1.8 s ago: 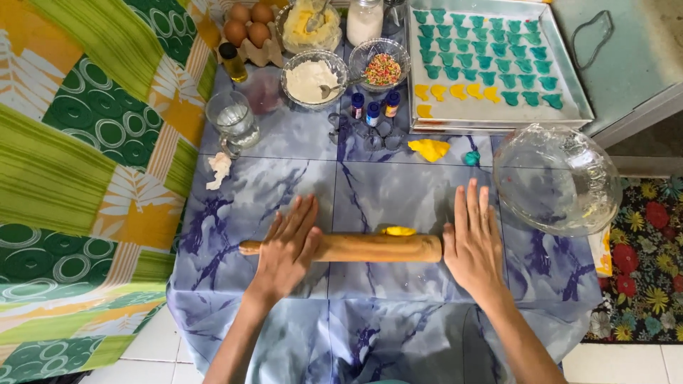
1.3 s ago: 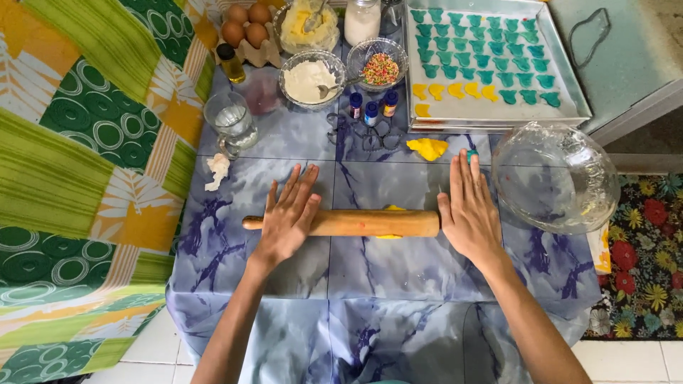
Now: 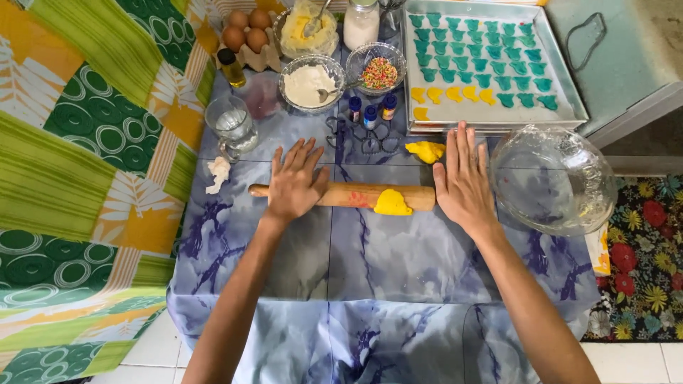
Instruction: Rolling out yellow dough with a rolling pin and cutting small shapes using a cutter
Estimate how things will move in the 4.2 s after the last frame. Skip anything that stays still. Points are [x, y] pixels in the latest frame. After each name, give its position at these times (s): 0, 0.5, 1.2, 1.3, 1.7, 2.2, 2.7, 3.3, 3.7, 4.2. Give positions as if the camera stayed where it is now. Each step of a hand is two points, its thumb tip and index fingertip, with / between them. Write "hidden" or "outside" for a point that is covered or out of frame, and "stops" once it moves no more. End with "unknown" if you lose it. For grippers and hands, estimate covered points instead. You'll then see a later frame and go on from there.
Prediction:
wooden rolling pin: [366, 195] [366, 220] [367, 252] [367, 254] [368, 256] [367, 254] [368, 257] [366, 270] stops
flattened piece of yellow dough: [393, 203] [390, 221] [400, 245] [401, 248] [398, 252] [392, 245] [399, 233] [393, 237] [384, 204] [387, 204]
left hand: [327, 167]/[322, 147] [315, 206]/[320, 200] [317, 242]/[325, 224] [318, 250]/[325, 231] [327, 264]/[327, 240] [325, 263]/[327, 238] [324, 268]/[327, 243] [331, 285]/[334, 255] stops
right hand: [435, 164]/[449, 132] [438, 193]/[448, 161] [448, 237]/[448, 206] [446, 241]/[446, 214] [395, 284]/[393, 233] [395, 251]/[391, 240] [399, 219]/[400, 225] [399, 232]/[390, 219] [395, 228]/[397, 230] [383, 222]/[401, 197]

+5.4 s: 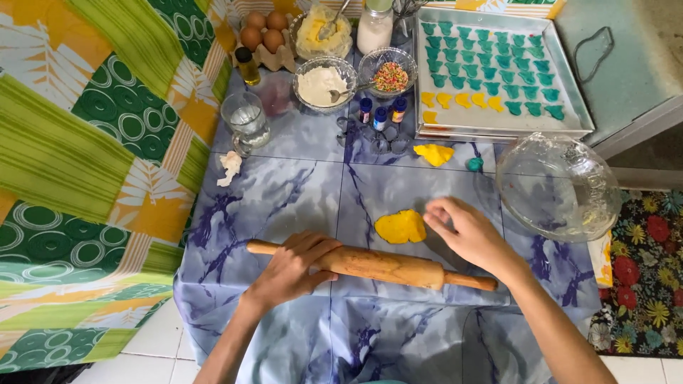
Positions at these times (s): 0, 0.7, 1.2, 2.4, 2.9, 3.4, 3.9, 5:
wooden rolling pin: [371, 265] [376, 220] [375, 221] [375, 226] [375, 236] [375, 249] [375, 233] [375, 238]
left hand: [337, 275]/[339, 248] [342, 232]/[346, 205] [340, 213]/[342, 203] [293, 185]/[303, 166] [288, 205]/[300, 177] [283, 223]/[300, 191] [286, 203]/[299, 167] [286, 211]/[302, 177]
right hand: [425, 219]/[428, 212] [447, 200]/[459, 222] [441, 180]/[449, 185] [445, 185]/[451, 164] [444, 198]/[455, 176] [446, 218]/[455, 193] [444, 198]/[458, 165] [444, 206]/[454, 175]

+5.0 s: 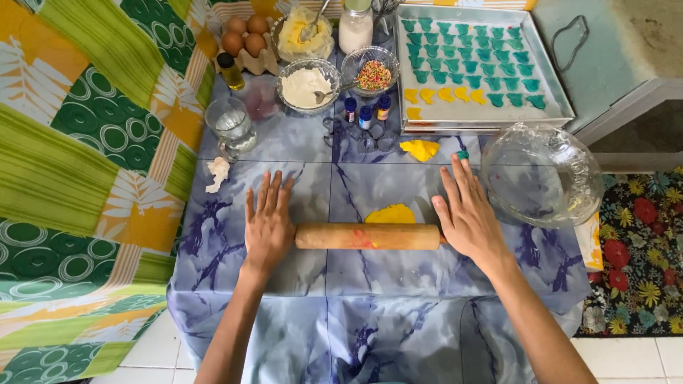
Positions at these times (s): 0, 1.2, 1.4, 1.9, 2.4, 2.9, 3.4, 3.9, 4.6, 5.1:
wooden rolling pin: [367, 236] [368, 219] [368, 220] [369, 251] [370, 268] [371, 229] [370, 226] [371, 229] [373, 215] [373, 194]
left hand: [278, 213]/[292, 178] [279, 188]/[290, 161] [279, 193]/[291, 164] [283, 224]/[288, 213] [287, 248]/[289, 244] [287, 208]/[289, 203] [294, 208]/[295, 199] [292, 229]/[300, 213] [303, 221]/[291, 189] [307, 187]/[296, 159]
right hand: [433, 200]/[442, 169] [429, 180]/[435, 153] [430, 180]/[438, 154] [437, 222]/[443, 202] [449, 250]/[451, 259] [451, 203]/[463, 232] [461, 205]/[457, 190] [452, 223]/[452, 213] [445, 228]/[453, 202] [447, 198]/[449, 171]

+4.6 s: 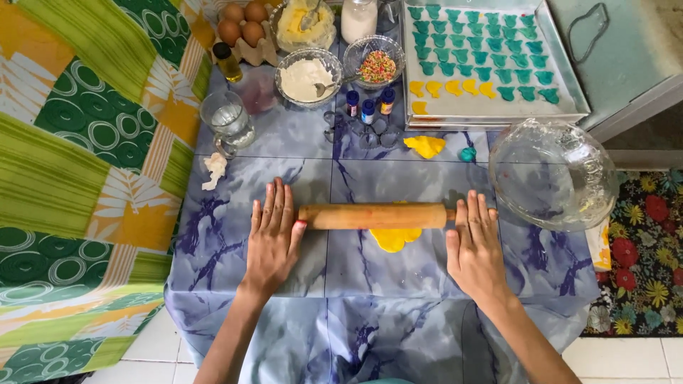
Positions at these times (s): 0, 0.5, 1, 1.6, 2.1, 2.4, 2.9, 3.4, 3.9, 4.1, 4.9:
wooden rolling pin: [375, 215] [375, 193] [376, 202] [375, 225] [375, 226] [379, 210] [379, 215] [377, 243] [381, 212] [380, 222] [377, 230]
left hand: [302, 221]/[289, 188] [306, 185]/[296, 156] [305, 203]/[295, 170] [305, 239]/[295, 202] [308, 242]/[294, 204] [309, 213]/[299, 181] [308, 222]/[298, 188] [304, 269]/[296, 229] [311, 212]/[301, 183] [310, 225]/[299, 193] [311, 246]/[296, 210]
right hand: [449, 230]/[458, 203] [452, 198]/[455, 170] [456, 214]/[457, 187] [469, 253]/[467, 225] [468, 249]/[468, 221] [462, 218]/[462, 197] [466, 229]/[464, 206] [475, 271]/[473, 243] [468, 219]/[466, 201] [472, 237]/[469, 216] [476, 244]/[471, 221]

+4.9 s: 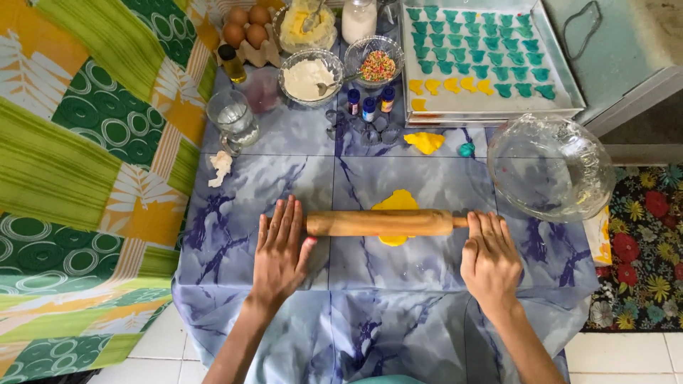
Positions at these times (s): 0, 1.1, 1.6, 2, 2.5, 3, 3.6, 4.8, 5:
wooden rolling pin: [379, 223] [379, 228] [379, 226] [377, 197] [380, 212] [378, 230] [381, 252] [381, 259] [381, 259]
left hand: [315, 240]/[299, 205] [312, 250]/[297, 213] [310, 248]/[297, 211] [310, 195]/[300, 168] [312, 223]/[297, 188] [308, 253]/[295, 215] [310, 291]/[294, 249] [351, 268]/[342, 244] [349, 268]/[341, 244]
right hand: [476, 235]/[471, 214] [480, 247]/[475, 222] [474, 242]/[475, 217] [463, 199]/[463, 180] [470, 221]/[466, 201] [481, 251]/[474, 226] [478, 286]/[478, 257] [399, 210]/[385, 198] [402, 213]/[394, 206]

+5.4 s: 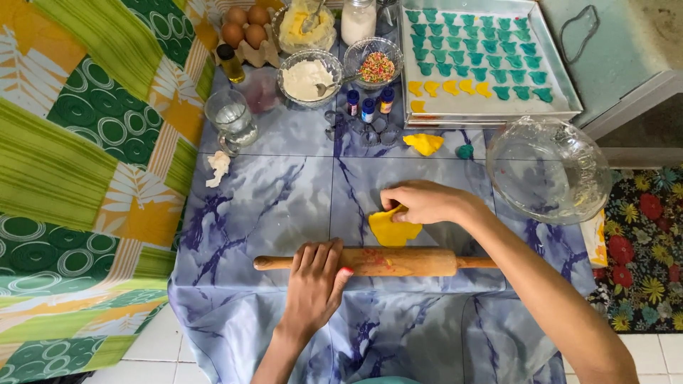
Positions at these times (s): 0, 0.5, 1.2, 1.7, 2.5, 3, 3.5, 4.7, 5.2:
wooden rolling pin: [380, 261] [380, 262] [379, 262] [381, 263] [368, 199] [366, 198] [366, 202] [365, 220] [366, 232]
flattened piece of yellow dough: [395, 226] [400, 230] [389, 205] stops
left hand: [349, 271]/[341, 246] [361, 273]/[341, 247] [370, 278]/[341, 249] [367, 280]/[340, 248] [349, 215]/[330, 186] [304, 144]/[300, 149] [297, 147]/[299, 148] [276, 198]/[294, 170] [272, 214]/[292, 180]
right hand: [397, 219]/[398, 215] [406, 224]/[424, 222] [392, 225]/[394, 206] [450, 235]/[474, 272] [430, 172]/[449, 205] [430, 150]/[442, 165] [434, 153]/[440, 157] [441, 169]/[444, 155] [443, 189]/[447, 171]

